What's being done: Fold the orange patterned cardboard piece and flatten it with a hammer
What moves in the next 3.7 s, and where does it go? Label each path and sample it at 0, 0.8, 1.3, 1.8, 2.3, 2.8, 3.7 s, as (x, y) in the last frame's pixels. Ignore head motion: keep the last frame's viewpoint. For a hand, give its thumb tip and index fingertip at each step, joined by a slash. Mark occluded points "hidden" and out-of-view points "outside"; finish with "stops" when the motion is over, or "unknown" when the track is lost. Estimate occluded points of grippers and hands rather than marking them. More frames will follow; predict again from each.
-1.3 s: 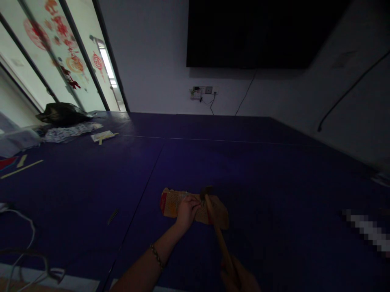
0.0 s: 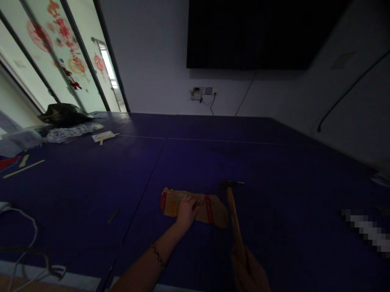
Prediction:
small metal nail: hidden hidden hidden hidden (141, 205) (194, 199) (196, 203)
left hand: (199, 207)/(200, 201) (112, 225)/(115, 224) (110, 220)/(113, 221) (111, 219)/(113, 222) (141, 207)/(142, 207) (194, 201)/(195, 202) (195, 203)/(196, 204)

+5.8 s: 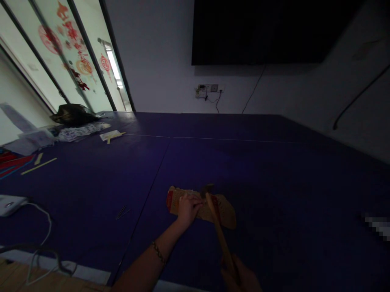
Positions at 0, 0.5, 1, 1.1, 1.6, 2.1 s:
small metal nail: hidden hidden hidden hidden (164, 200) (196, 200)
left hand: (201, 205)/(204, 204) (183, 200)/(185, 200) (118, 219)/(120, 219) (118, 219)/(118, 221) (162, 202)/(164, 198) (194, 201)/(196, 203)

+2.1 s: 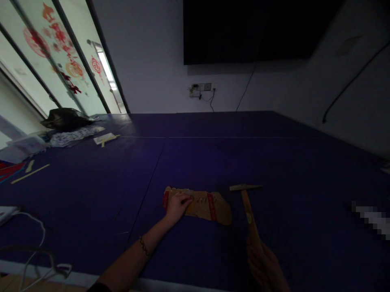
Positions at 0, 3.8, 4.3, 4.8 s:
left hand: (191, 200)/(193, 202) (162, 188)/(166, 188) (107, 249)/(122, 244) (165, 211)/(168, 210)

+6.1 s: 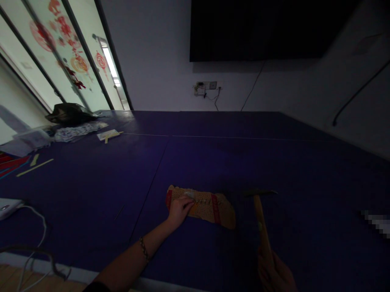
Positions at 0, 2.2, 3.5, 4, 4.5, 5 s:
wooden-handled hammer: (262, 228) (209, 228) hidden (269, 227) (270, 229) (263, 228)
small metal nail: hidden hidden hidden hidden (134, 200) (185, 199)
left hand: (193, 204)/(196, 206) (193, 204)/(196, 207) (182, 203)/(187, 200) (116, 218)/(115, 217) (132, 209)/(137, 205) (185, 200)/(186, 202)
right hand: (258, 254)/(257, 251) (214, 266)/(210, 262) unknown

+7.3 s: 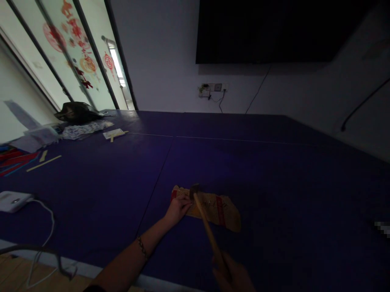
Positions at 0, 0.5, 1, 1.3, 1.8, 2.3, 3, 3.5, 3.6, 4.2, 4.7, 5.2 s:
wooden-handled hammer: hidden hidden hidden (277, 202) (298, 204) (291, 199) (295, 202) (300, 209) stops
left hand: (192, 205)/(195, 208) (191, 205)/(195, 208) (191, 206)/(194, 205) (192, 207)/(192, 199) (191, 206)/(192, 196) (191, 207)/(192, 196) stops

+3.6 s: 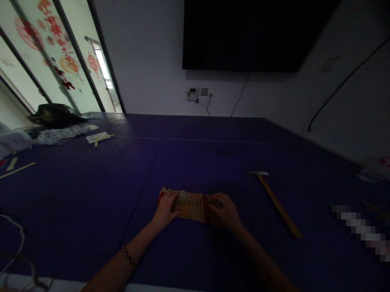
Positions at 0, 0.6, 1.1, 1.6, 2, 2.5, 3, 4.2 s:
right hand: (211, 204)/(210, 201) (207, 204)/(207, 206) (207, 208)/(207, 206) (212, 206)/(209, 206) (208, 205)/(207, 205) (208, 205)/(204, 207) (208, 206)/(207, 202) (209, 206)/(209, 199)

